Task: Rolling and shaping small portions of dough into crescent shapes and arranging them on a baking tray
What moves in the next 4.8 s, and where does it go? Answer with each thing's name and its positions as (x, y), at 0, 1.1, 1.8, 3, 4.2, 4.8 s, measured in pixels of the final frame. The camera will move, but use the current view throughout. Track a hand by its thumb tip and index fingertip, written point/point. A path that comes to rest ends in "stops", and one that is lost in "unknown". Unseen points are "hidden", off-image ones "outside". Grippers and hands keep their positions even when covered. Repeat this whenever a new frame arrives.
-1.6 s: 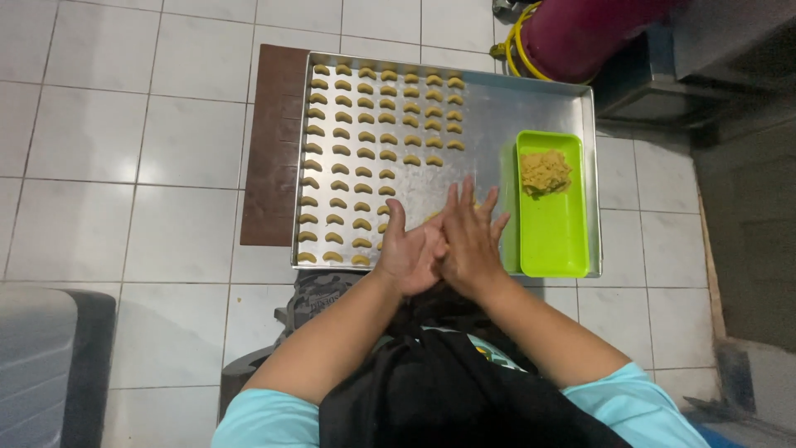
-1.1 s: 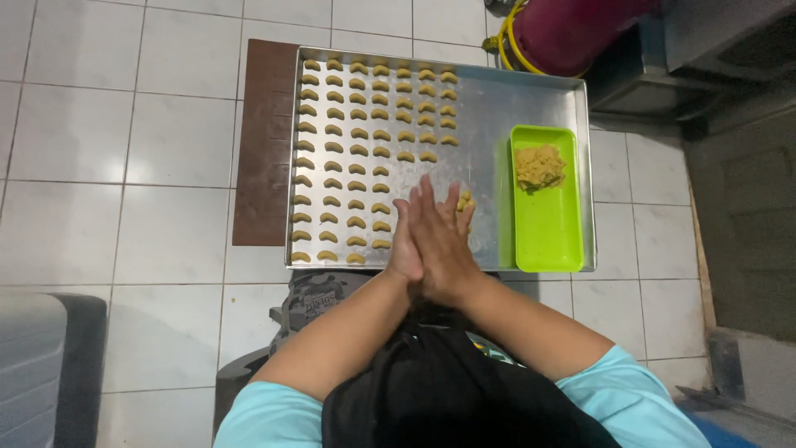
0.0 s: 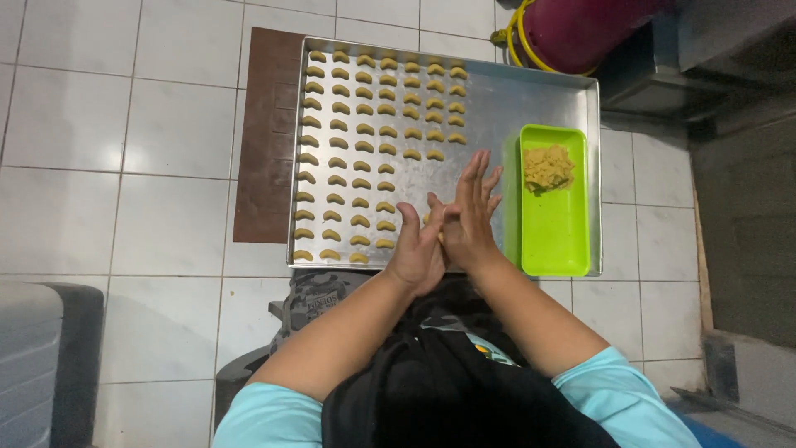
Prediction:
small yellow dough piece: hidden hidden (428, 226) (417, 218) (414, 171) (413, 171)
left hand: (389, 207)/(461, 200) (393, 182)/(465, 184) (396, 192)/(434, 185) (396, 195)/(414, 189) (383, 168)/(382, 169) (387, 169)/(390, 170)
right hand: (445, 208)/(477, 154) (412, 253)/(441, 181) (423, 237)/(429, 217) (418, 229)/(418, 216) (427, 187)/(428, 180) (468, 193)/(478, 197)

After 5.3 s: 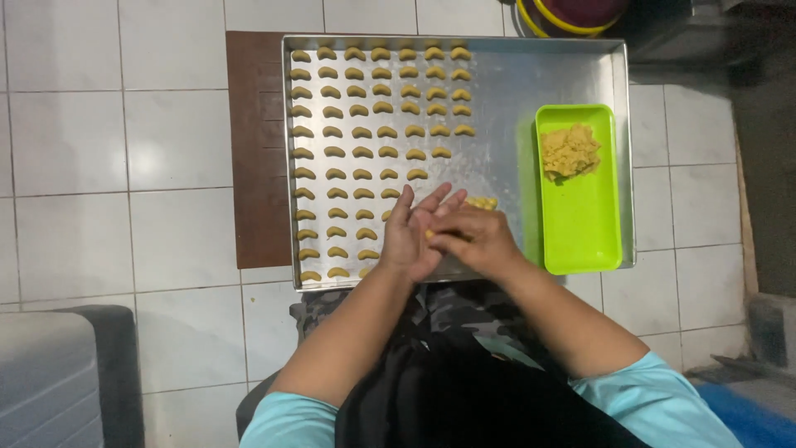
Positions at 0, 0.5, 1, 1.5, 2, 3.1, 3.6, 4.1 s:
small yellow dough piece: (429, 234) hidden hidden hidden hidden (441, 282) (433, 273) hidden
left hand: (406, 187)/(448, 184) (384, 213)/(451, 200) (386, 227)/(455, 204) (395, 227)/(455, 209) (395, 212)/(473, 202) (374, 220)/(466, 202) (370, 215)/(463, 215) (384, 211)/(478, 207)
right hand: (428, 240)/(429, 226) (426, 317)/(423, 229) (445, 249)/(474, 190) (434, 236)/(465, 179) (419, 288)/(447, 191) (425, 296)/(443, 212) (451, 276)/(449, 187) (427, 260)/(440, 190)

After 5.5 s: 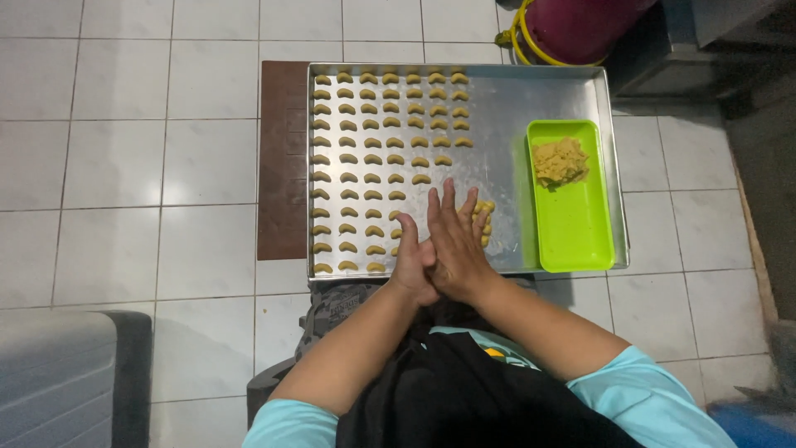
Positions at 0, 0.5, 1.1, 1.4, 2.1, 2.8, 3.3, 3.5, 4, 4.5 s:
left hand: (393, 210)/(467, 214) (388, 213)/(466, 214) (396, 223)/(434, 189) (395, 213)/(458, 185) (383, 210)/(447, 200) (405, 195)/(480, 200) (403, 300)/(432, 197) (391, 207)/(451, 193) (396, 197)/(466, 187) (394, 171)/(463, 153)
right hand: (418, 260)/(431, 192) (439, 231)/(458, 175) (414, 270)/(431, 194) (415, 275)/(427, 196) (411, 305)/(416, 220) (428, 246)/(458, 169) (415, 268)/(444, 192) (428, 225)/(461, 170) (433, 194)/(475, 148) (415, 230)/(447, 170)

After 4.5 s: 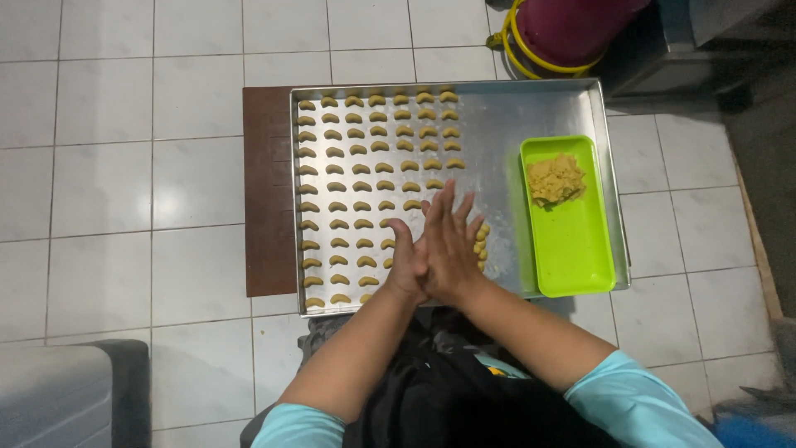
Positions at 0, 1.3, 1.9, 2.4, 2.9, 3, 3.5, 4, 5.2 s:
small yellow dough piece: hidden (422, 257) (425, 243) (437, 202) stops
left hand: (380, 205)/(453, 179) (388, 217)/(426, 204) (396, 217)/(412, 207) (383, 207)/(388, 200) (395, 204)/(398, 199) (399, 206)/(403, 199) (412, 206)/(445, 205) (403, 216)/(468, 217) (384, 224)/(464, 205)
right hand: (406, 262)/(437, 196) (420, 263)/(421, 247) (428, 246)/(432, 236) (438, 205)/(442, 199) (459, 223)/(465, 218) (462, 245)/(461, 234) (443, 257)/(440, 233) (422, 272)/(422, 213) (433, 277)/(445, 206)

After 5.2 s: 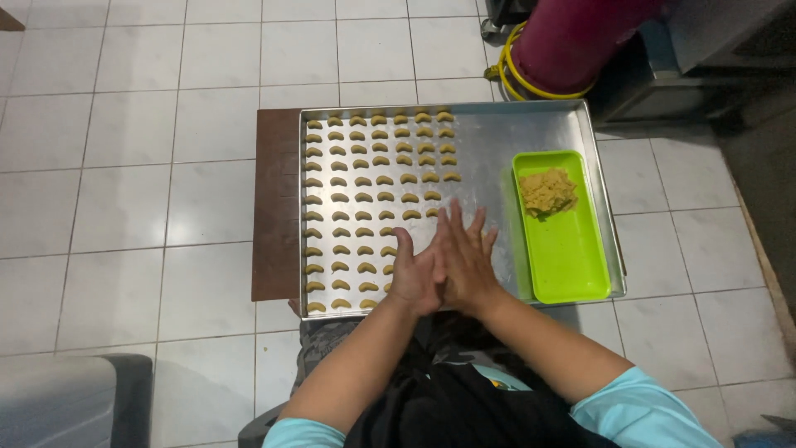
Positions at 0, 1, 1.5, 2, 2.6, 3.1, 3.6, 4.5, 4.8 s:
left hand: (381, 223)/(457, 209) (390, 217)/(458, 209) (389, 214)/(460, 208) (390, 224)/(457, 228) (381, 215)/(457, 223) (372, 214)/(453, 221) (376, 223)/(448, 226) (385, 208)/(458, 211) (381, 211)/(455, 214)
right hand: (428, 276)/(441, 212) (418, 303)/(425, 227) (410, 296)/(418, 223) (409, 271)/(426, 213) (402, 280)/(416, 216) (402, 287)/(409, 217) (405, 282)/(411, 213) stops

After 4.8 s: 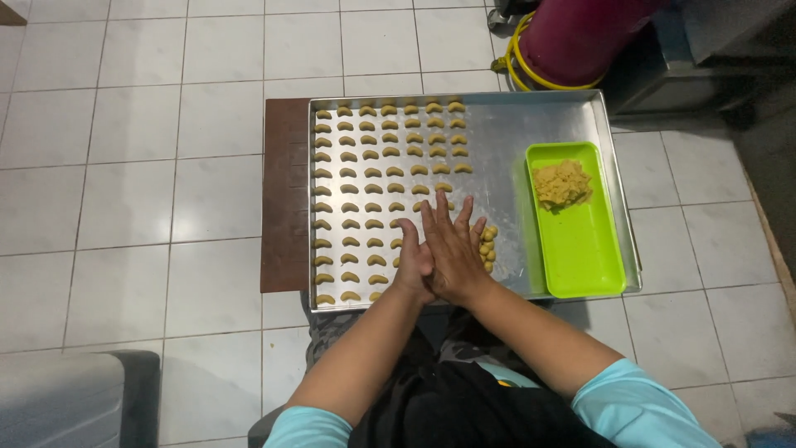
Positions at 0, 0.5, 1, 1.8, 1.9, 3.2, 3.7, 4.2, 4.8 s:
left hand: (396, 203)/(469, 206) (399, 208)/(473, 209) (396, 219)/(466, 224) (386, 215)/(462, 217) (393, 221)/(465, 228) (378, 211)/(453, 210) (380, 214)/(447, 200) (377, 224)/(442, 213) (398, 223)/(440, 205)
right hand: (419, 274)/(424, 205) (420, 246)/(436, 176) (415, 247)/(436, 186) (425, 244)/(445, 184) (417, 252)/(435, 185) (411, 288)/(417, 223) (422, 266)/(437, 207) (444, 242)/(447, 187) (416, 257)/(444, 202)

